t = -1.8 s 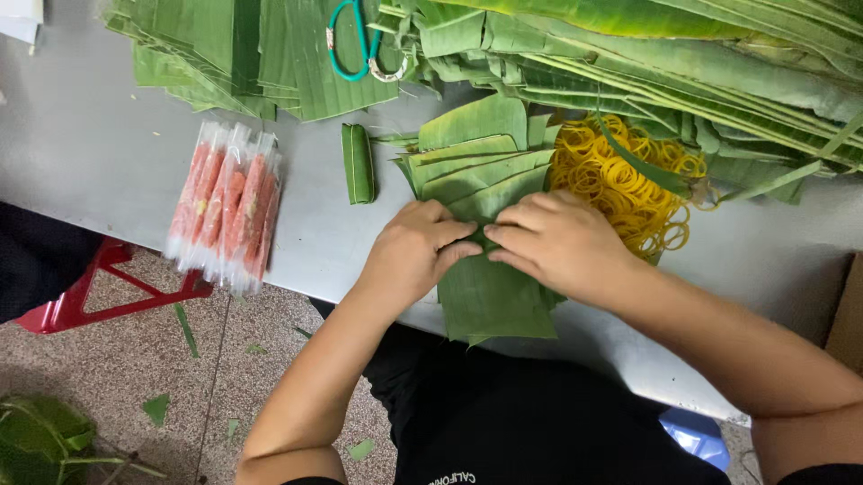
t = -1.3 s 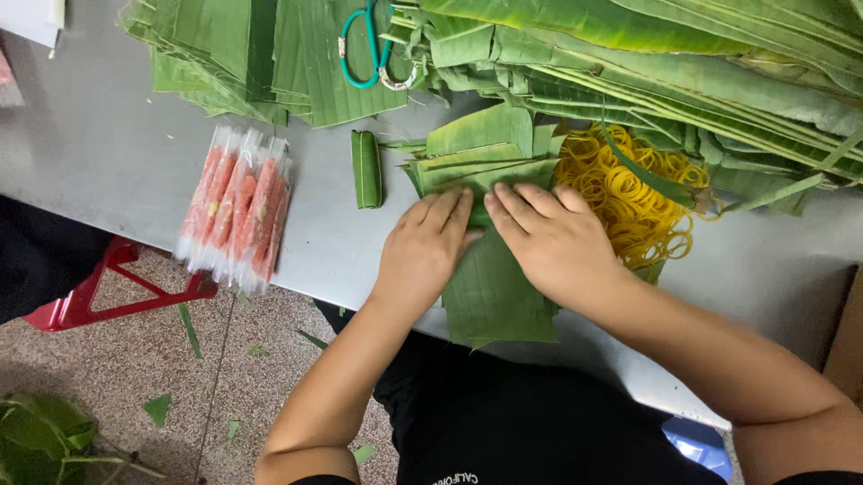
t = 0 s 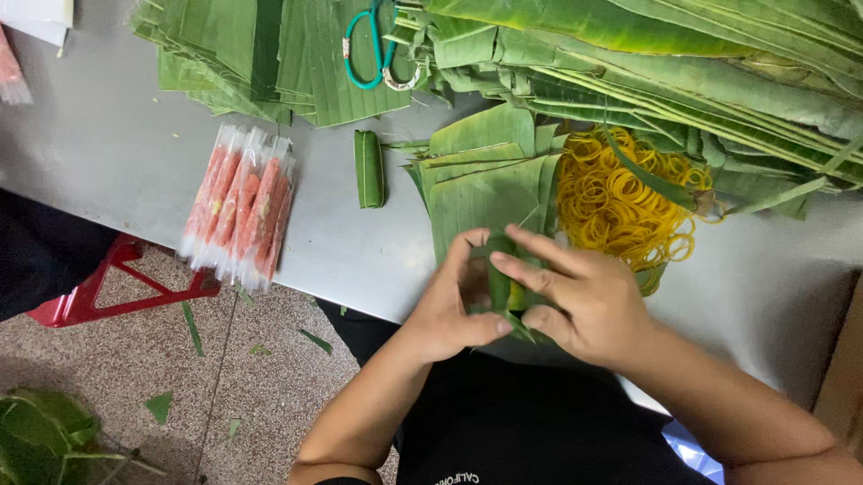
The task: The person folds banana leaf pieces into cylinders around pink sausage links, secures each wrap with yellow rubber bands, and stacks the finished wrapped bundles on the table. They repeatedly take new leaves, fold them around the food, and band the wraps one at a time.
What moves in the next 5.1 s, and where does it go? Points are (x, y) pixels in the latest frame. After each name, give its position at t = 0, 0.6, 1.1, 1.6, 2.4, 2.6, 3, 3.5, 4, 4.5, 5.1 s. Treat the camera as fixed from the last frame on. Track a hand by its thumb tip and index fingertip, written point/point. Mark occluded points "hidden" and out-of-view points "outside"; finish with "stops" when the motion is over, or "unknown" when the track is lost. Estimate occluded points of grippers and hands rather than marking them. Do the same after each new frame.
rolled banana leaf bundle: (506, 280) (522, 305) (535, 325) (545, 312) (533, 337) (506, 274) (498, 276) (506, 316) (516, 282) (490, 323) (303, 188)
yellow rubber band: hidden hidden hidden hidden (565, 267) (506, 271) (520, 270) (536, 269) (503, 288) hidden hidden
left hand: (507, 329)/(499, 238) (491, 322)/(546, 332) (521, 362)/(535, 284) (548, 354)/(534, 275) (517, 387)/(527, 263) (520, 325)/(490, 230) (487, 305)/(507, 233) (536, 328)/(488, 265) (543, 331)/(497, 229) (475, 363)/(486, 255) (418, 241)/(372, 180)
right hand: (521, 315)/(505, 261) (507, 340)/(508, 314) (539, 295)/(524, 279) (560, 277)/(549, 257) (566, 268)/(552, 269) (547, 336)/(534, 324) (512, 340)/(515, 324) (529, 295)/(512, 251) (538, 327)/(515, 274) (543, 274)/(529, 276) (638, 121)/(647, 68)

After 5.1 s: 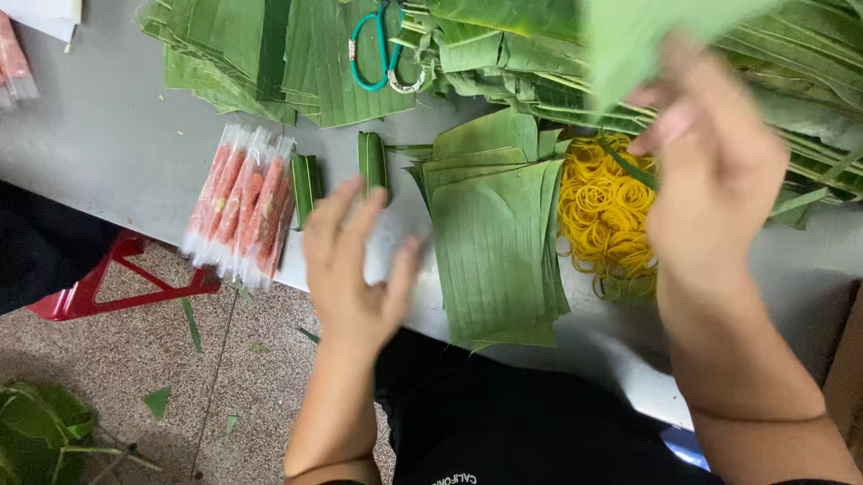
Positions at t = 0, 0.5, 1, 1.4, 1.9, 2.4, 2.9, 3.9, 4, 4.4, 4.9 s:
rolled banana leaf bundle: (307, 189) (322, 187) (339, 185) stops
glossy banana leaf pieces: (654, 34) (389, 143) (451, 209) (449, 210) (457, 220) (451, 223) (484, 230) (468, 235) (389, 214) (461, 248) (393, 236)
left hand: (420, 243)/(375, 182) (414, 223)/(412, 199) (413, 269)/(423, 235) (398, 249)/(411, 216) (425, 242)/(430, 223) (449, 257)/(447, 240) (443, 233)/(457, 217) (446, 235)/(461, 219) (415, 219)/(437, 205) (497, 275)/(505, 258) (367, 220)/(392, 196)
right hand: (642, 129)/(651, 76) (591, 213)/(598, 190) (816, 43)/(799, 24) (724, 110)/(692, 90) (519, 294)/(511, 274) (551, 298)/(497, 261) (577, 304)/(548, 305) (557, 295)/(544, 306) (619, 334)/(587, 340) (523, 295)/(519, 268) (540, 290)/(525, 255)

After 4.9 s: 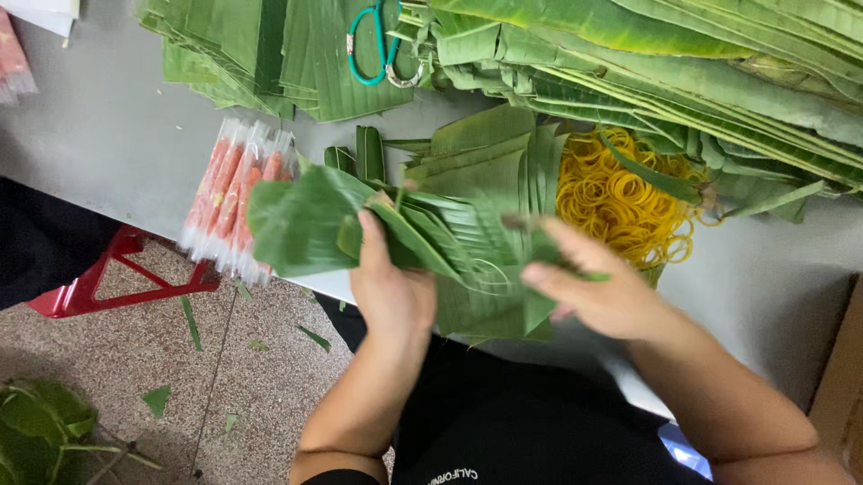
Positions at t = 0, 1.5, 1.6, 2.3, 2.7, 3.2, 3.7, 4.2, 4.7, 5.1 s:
glossy banana leaf pieces: (391, 232) (419, 227) (384, 234) (495, 270) (506, 318) (488, 239) stops
pink sausage in plastic sleeve: hidden hidden hidden hidden hidden hidden (258, 178) (480, 271) (491, 273) (490, 271)
left hand: (365, 216)/(391, 192) (443, 253)/(444, 212) (431, 272)/(431, 230) (495, 270)/(508, 261) (511, 322)/(506, 310) (455, 256)/(436, 255) (290, 186)/(270, 183) (453, 269)/(462, 254) (465, 286)/(458, 282) (488, 287)/(487, 266)
right hand: (539, 286)/(524, 252) (415, 476)/(368, 397) (428, 341)/(424, 244) (510, 355)/(490, 306) (501, 292)/(521, 280) (495, 295)/(463, 276) (491, 313)/(478, 287) (520, 296)/(512, 272) (516, 287)/(524, 280) (511, 287)/(500, 266)

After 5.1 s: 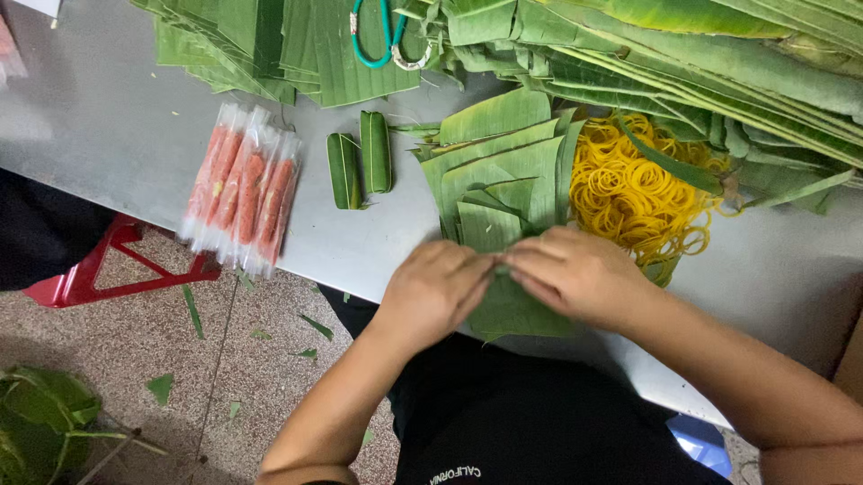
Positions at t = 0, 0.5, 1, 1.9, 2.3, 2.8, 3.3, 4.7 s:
glossy banana leaf pieces: (494, 236) (497, 230) (488, 235) (502, 254) (501, 254) hidden hidden hidden
banana leaf wrapper: (503, 175) (503, 175) (501, 257) (504, 243) (504, 243) (504, 236) (505, 231) (502, 271)
left hand: (493, 277)/(493, 256) (485, 254)/(477, 228) (498, 336)/(504, 303) (505, 291)/(501, 265) (525, 321)/(499, 276) (494, 240)/(495, 228) (494, 243)/(490, 225) (508, 266)/(504, 249)
right hand: (517, 277)/(507, 257) (515, 250)/(513, 223) (513, 258)/(505, 228) (523, 295)/(509, 249) (527, 279)/(509, 250) (517, 274)/(515, 245) (514, 247)/(514, 222) (521, 308)/(502, 251)

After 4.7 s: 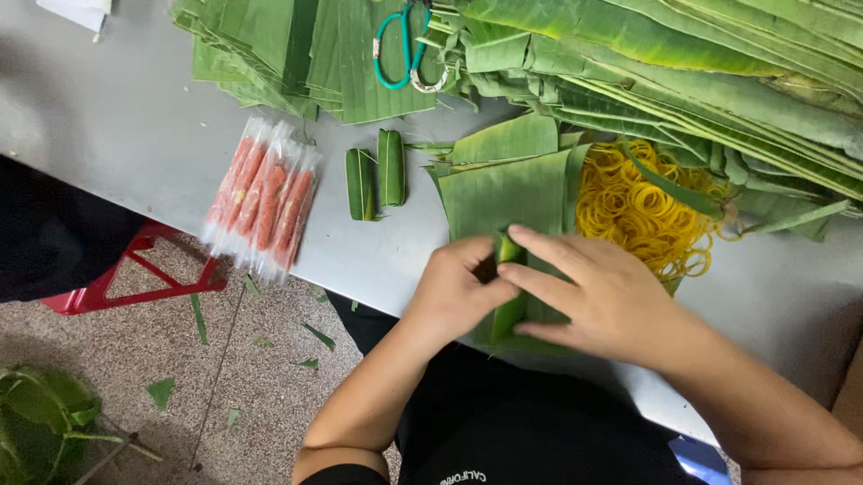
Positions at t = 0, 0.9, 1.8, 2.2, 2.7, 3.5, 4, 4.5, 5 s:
banana leaf wrapper: (508, 286) (531, 316) (533, 312) (534, 310) (543, 339) (527, 316) (512, 341) (518, 282) (512, 307)
yellow rubber band: hidden hidden hidden hidden hidden hidden (564, 290) (499, 292) (552, 267)
left hand: (513, 282)/(510, 265) (516, 317)/(535, 272) (518, 335)/(558, 308) (528, 364)/(516, 252) (522, 373)/(544, 296) (526, 367)/(515, 259) (510, 408)/(533, 278) (508, 340)/(528, 243) (542, 332)/(486, 272)
right hand: (526, 323)/(508, 266) (520, 334)/(516, 291) (518, 361)/(530, 318) (561, 302)/(553, 256) (553, 310)/(539, 295) (594, 250)/(596, 240) (570, 304)/(552, 307) (524, 342)/(529, 336) (564, 287)/(530, 238)

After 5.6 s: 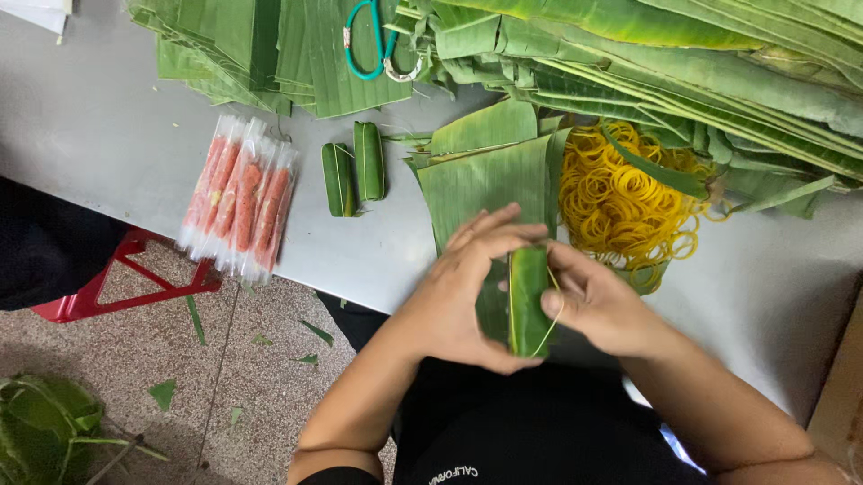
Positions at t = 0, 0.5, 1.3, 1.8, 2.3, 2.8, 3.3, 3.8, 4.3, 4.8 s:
banana leaf wrapper: (529, 300) (380, 206) (348, 179) stops
banana leaf piece with brown edge: hidden hidden (505, 213) (438, 227) (408, 226) (400, 239) (382, 214) (432, 235) (443, 224) (458, 200)
large green banana leaf piece: hidden hidden hidden hidden hidden hidden hidden hidden outside (546, 34)
left hand: (538, 358)/(533, 240) (405, 253)/(359, 170) (471, 217)/(492, 194) (431, 194)/(457, 186) (402, 215)/(423, 198) (393, 230)/(398, 205) (379, 210)/(389, 182) (430, 241)/(461, 205) (444, 225)/(470, 198) (431, 177)/(478, 155)
right hand: (549, 296)/(522, 264) (586, 193)/(586, 182) (561, 262)/(546, 237) (528, 373)/(530, 356) (487, 277)/(478, 245) (479, 292)/(464, 298) (614, 218)/(602, 227) unknown

